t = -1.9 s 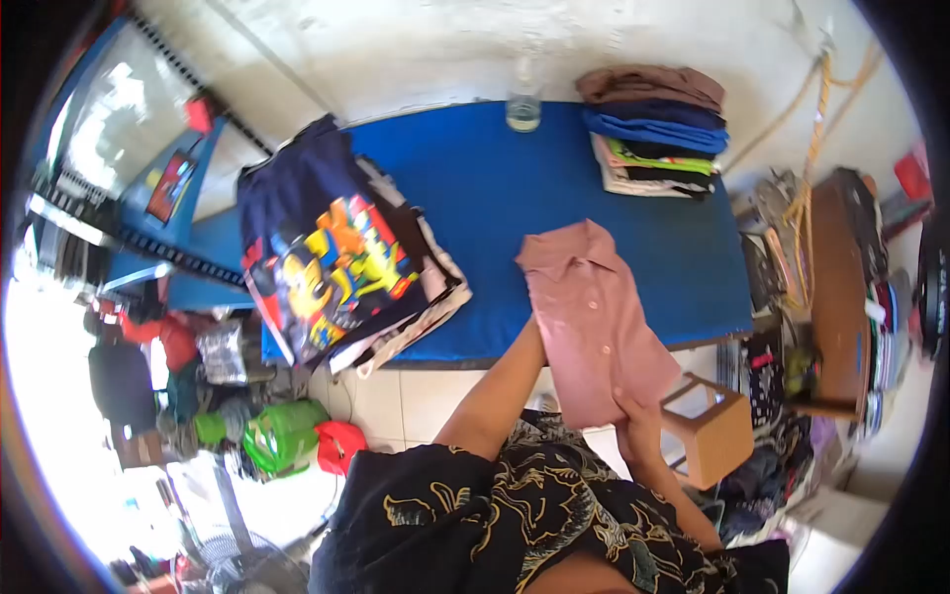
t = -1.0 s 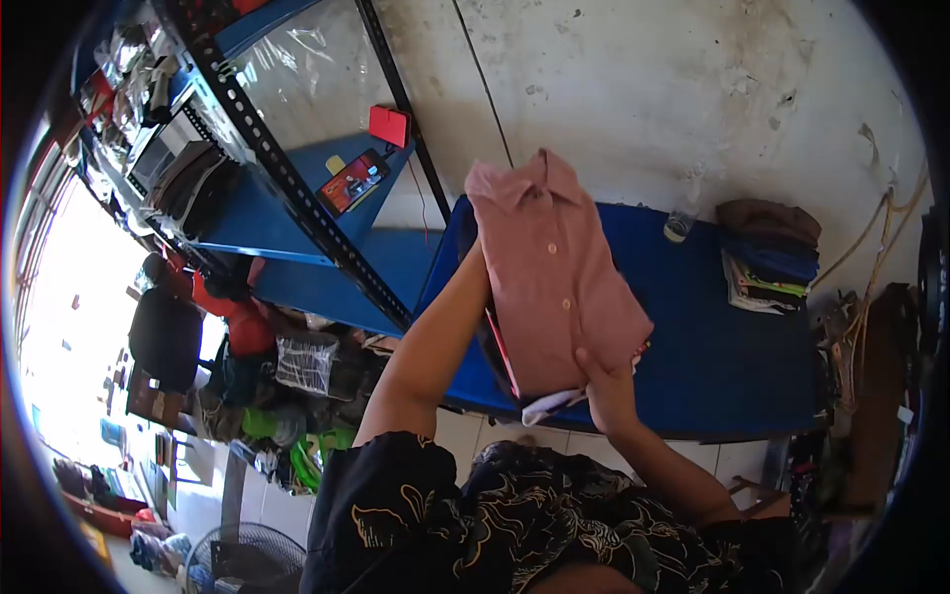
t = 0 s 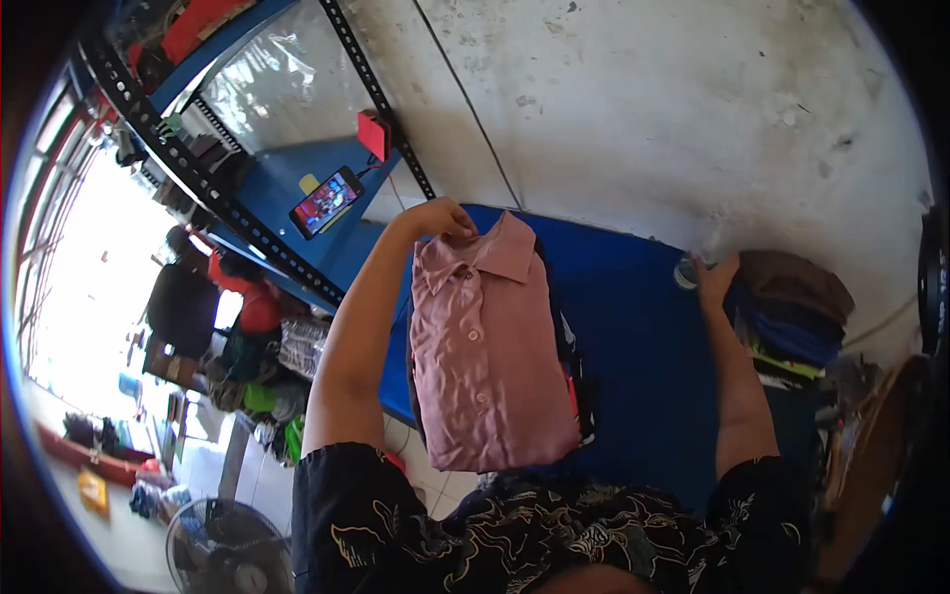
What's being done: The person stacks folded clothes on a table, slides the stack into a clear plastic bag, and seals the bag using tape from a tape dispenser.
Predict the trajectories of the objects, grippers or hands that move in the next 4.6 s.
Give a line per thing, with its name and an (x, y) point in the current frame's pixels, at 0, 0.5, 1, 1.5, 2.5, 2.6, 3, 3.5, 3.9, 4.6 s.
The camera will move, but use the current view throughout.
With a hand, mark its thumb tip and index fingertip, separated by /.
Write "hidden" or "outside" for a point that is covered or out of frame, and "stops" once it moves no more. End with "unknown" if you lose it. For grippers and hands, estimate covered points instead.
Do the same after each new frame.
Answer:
pink button-up shirt: (487, 349) (488, 343) (498, 448) stops
clear spray bottle: (693, 264) (689, 260) (622, 368) (697, 408) (697, 408) (697, 408) (697, 408) (697, 408) (697, 408) (632, 397)
folded brown garment: (794, 282) (794, 282) (794, 282) (794, 282) (744, 324) (706, 320) (485, 305) (481, 330) (483, 342) (500, 329)
left hand: (472, 233)/(469, 236) (464, 228)/(466, 227) (471, 199)/(478, 186) (733, 245)/(726, 234) (699, 286)/(714, 270) (635, 277)/(662, 262) (369, 211)/(425, 214) (422, 229)/(414, 224) (532, 328)/(521, 279) (503, 297)/(486, 241)
right hand: (697, 255)/(728, 244) (703, 236)/(713, 226) (610, 362)/(594, 323) (712, 419)/(736, 364) (825, 398)/(803, 369) (857, 395)/(819, 324) (575, 356)/(578, 288) (528, 362)/(540, 321) (710, 372)/(749, 340) (617, 379)/(618, 354)

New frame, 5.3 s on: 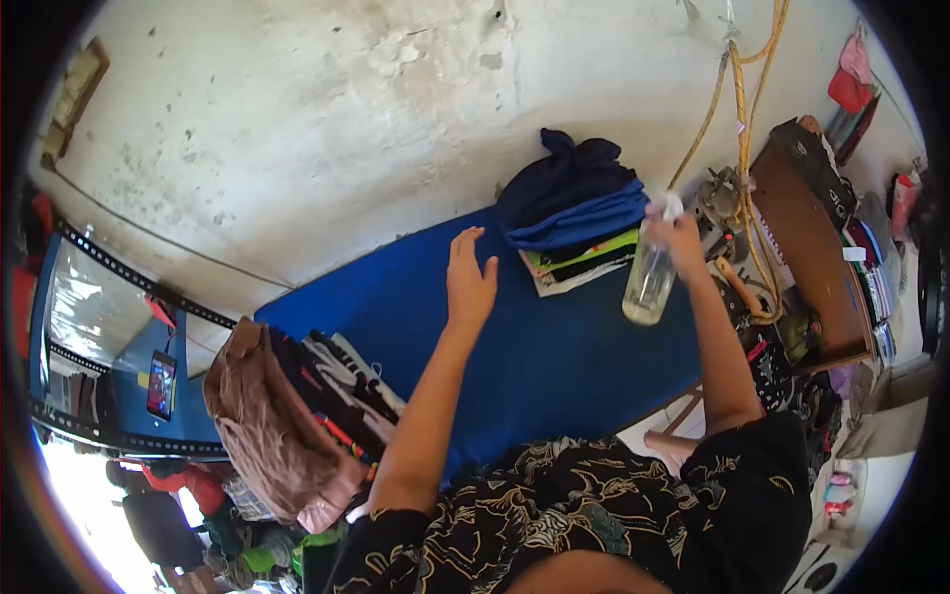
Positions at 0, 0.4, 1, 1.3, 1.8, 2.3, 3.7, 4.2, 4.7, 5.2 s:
clear spray bottle: (652, 270) (656, 291) (661, 300) stops
folded navy garment: (564, 181) (567, 181) (567, 226) (563, 288) (235, 412) (268, 450) (318, 474) stops
folded plain black garment: hidden hidden hidden hidden hidden hidden (511, 184) (417, 299) (227, 377) (262, 404)
left hand: (493, 259)/(481, 230) (499, 215)/(520, 191) (603, 261)/(608, 233) (538, 351)/(462, 304) (224, 486)/(200, 459) (237, 476)/(186, 469) (516, 239)/(542, 234) (413, 363)/(412, 332) (145, 404)/(157, 374) (193, 387)/(166, 376)
right hand: (651, 224)/(649, 218) (655, 269)/(675, 248) (629, 266)/(599, 224) (607, 298)/(555, 277) (253, 372)/(260, 383) (270, 427)/(268, 385) (538, 171)/(534, 169) (487, 426)/(432, 356) (211, 405)/(208, 364) (242, 404)/(226, 376)

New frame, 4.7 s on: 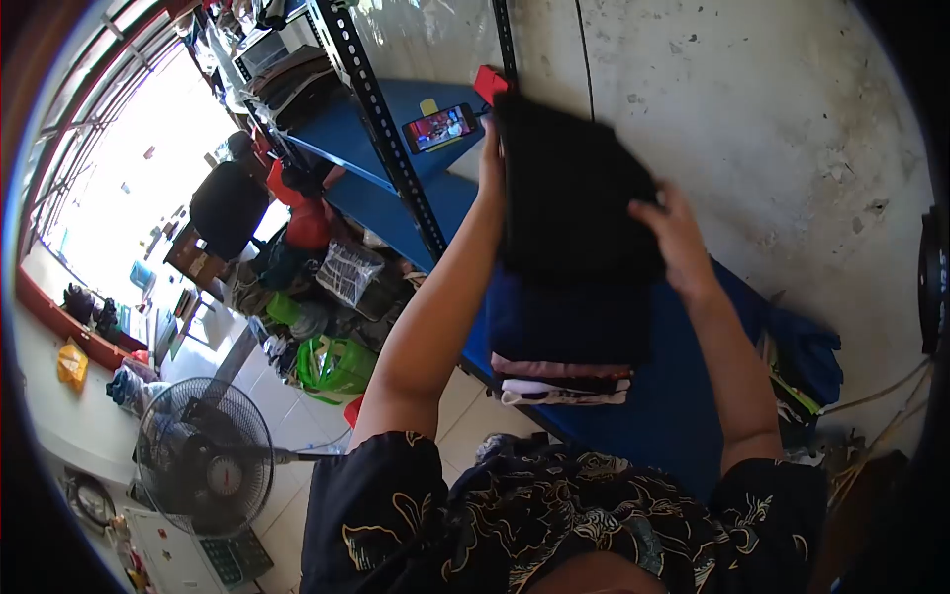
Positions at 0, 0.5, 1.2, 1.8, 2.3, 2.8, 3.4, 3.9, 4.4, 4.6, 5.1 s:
folded plain black garment: (576, 193) (583, 241) (564, 239) (523, 233) (523, 233) (523, 233) (523, 233) (523, 233) (523, 233) hidden hidden
folded bright blue garment: (802, 349) (802, 349) (802, 349) (812, 349) (803, 345) (680, 413) (695, 430) (687, 433) (700, 302) (560, 262) (581, 271)
left hand: (524, 118)/(557, 121) (555, 164)/(537, 129) (603, 294)/(602, 244) (616, 272)/(608, 221) (717, 348)/(721, 362) (649, 367)/(655, 378) (693, 409)/(692, 398) (696, 404)/(685, 391) (660, 203)/(624, 189) (512, 174)/(500, 185) (544, 194)/(522, 189)
right hand: (636, 201)/(641, 176) (628, 228)/(634, 199) (609, 230)/(618, 207) (780, 340)/(790, 320) (789, 356)/(790, 343) (678, 479)/(680, 458) (716, 435)/(722, 438) (707, 447)/(719, 450) (757, 286)/(753, 267) (613, 214)/(613, 209) (640, 251)/(643, 248)

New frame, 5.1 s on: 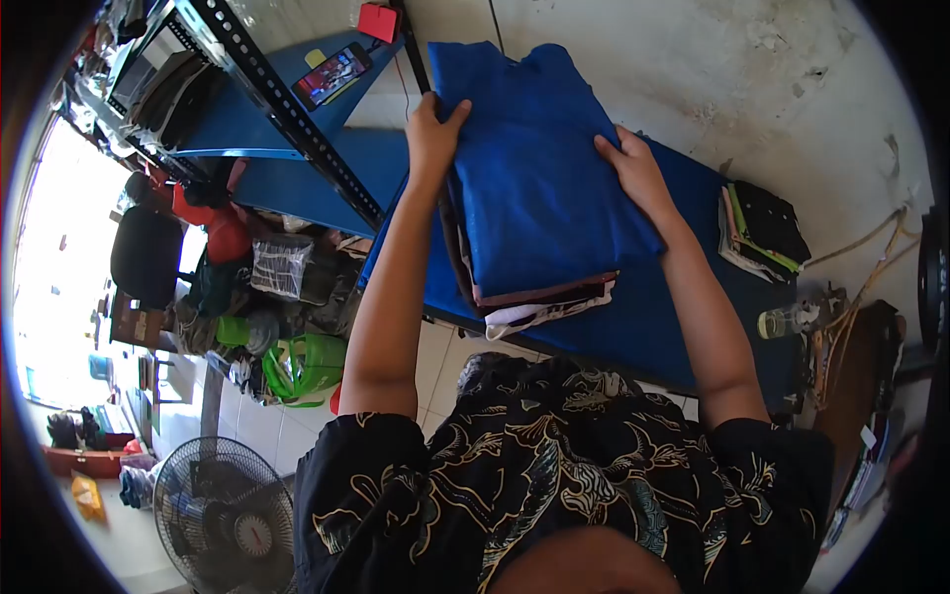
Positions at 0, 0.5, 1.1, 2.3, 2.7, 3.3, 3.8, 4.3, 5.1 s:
clear spray bottle: (787, 319) (787, 319) (787, 319) (748, 280) (776, 344) (789, 333) stops
folded bright blue garment: (537, 171) (531, 186) (534, 235) stops
black garment with white buttons: (772, 223) (772, 223) (772, 223) (772, 223) (772, 223) (805, 214) (779, 217) (511, 92) (500, 124)
left hand: (470, 100)/(443, 104) (453, 90)/(426, 71) (398, 108)/(383, 102) (733, 290)/(738, 273) (757, 237)/(774, 223) (789, 213)/(801, 206) (789, 241)/(747, 209) (469, 91)/(457, 95) (486, 146)/(453, 135)
right hand: (595, 136)/(593, 134) (488, 109)/(500, 60) (799, 259)/(829, 269) (765, 248)/(761, 241) (794, 322)/(799, 310) (814, 282)/(798, 265) (806, 234)/(775, 191) (562, 39)/(545, 55) (492, 173)/(497, 119)

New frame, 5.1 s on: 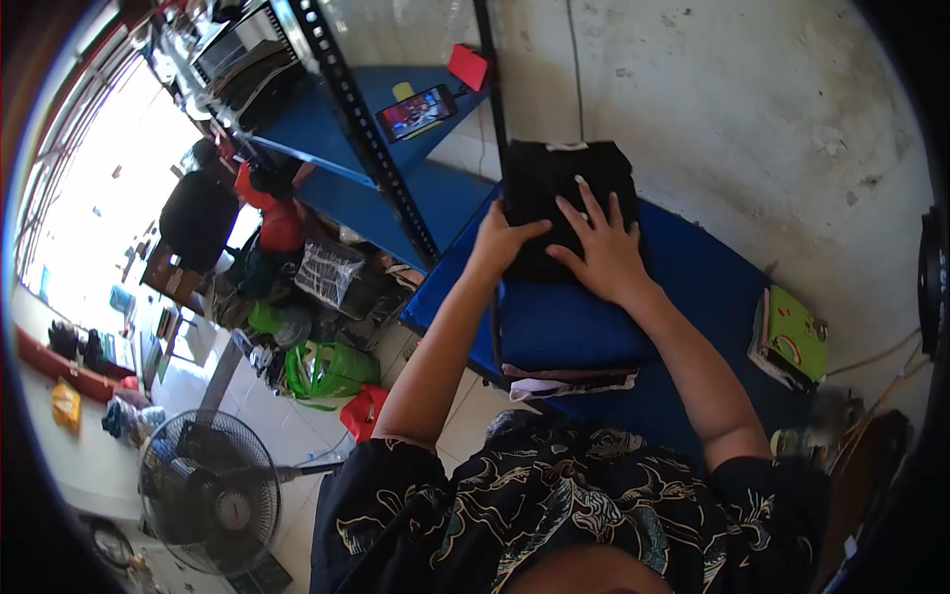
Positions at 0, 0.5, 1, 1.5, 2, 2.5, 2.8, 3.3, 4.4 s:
black garment with white buttons: (567, 205) (568, 149) stops
green frog-print garment: (796, 333) (796, 333) (799, 333) (814, 272) (688, 295) (655, 199) (601, 218) (583, 205) (587, 259)
left hand: (550, 226)/(522, 205) (501, 189)/(487, 181) (405, 181)/(407, 154) (744, 309)/(765, 334) (442, 135)/(561, 87) (553, 271)/(511, 162) (507, 191)/(536, 193) (522, 219)/(490, 194) (528, 189)/(509, 165)
right hand: (550, 253)/(565, 201) (713, 288)/(738, 270) (771, 339)/(779, 329) (854, 301)/(844, 288) (805, 344)/(775, 359) outside (656, 82)/(634, 93) (631, 94)/(634, 100) (778, 295)/(815, 280)

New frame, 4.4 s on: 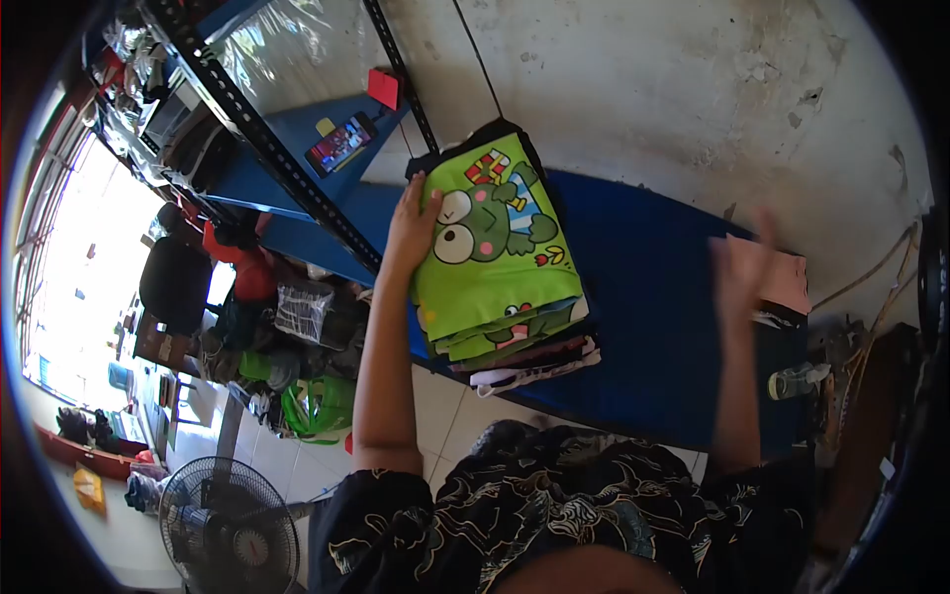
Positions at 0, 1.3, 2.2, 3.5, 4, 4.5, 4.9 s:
clear spray bottle: (796, 382) (655, 396) (807, 378) stops
left hand: (437, 193)/(420, 174) (352, 204)/(347, 184) (727, 274)/(745, 272) (727, 298)/(724, 295) (742, 278)/(746, 284) (739, 279)/(740, 284) (739, 276)/(737, 282)
right hand: (717, 235)/(757, 209) (639, 399)/(626, 364) (815, 369)/(834, 366) (756, 308)/(746, 304) (772, 308)/(744, 301) (772, 294)/(749, 295) (776, 283)/(761, 283)

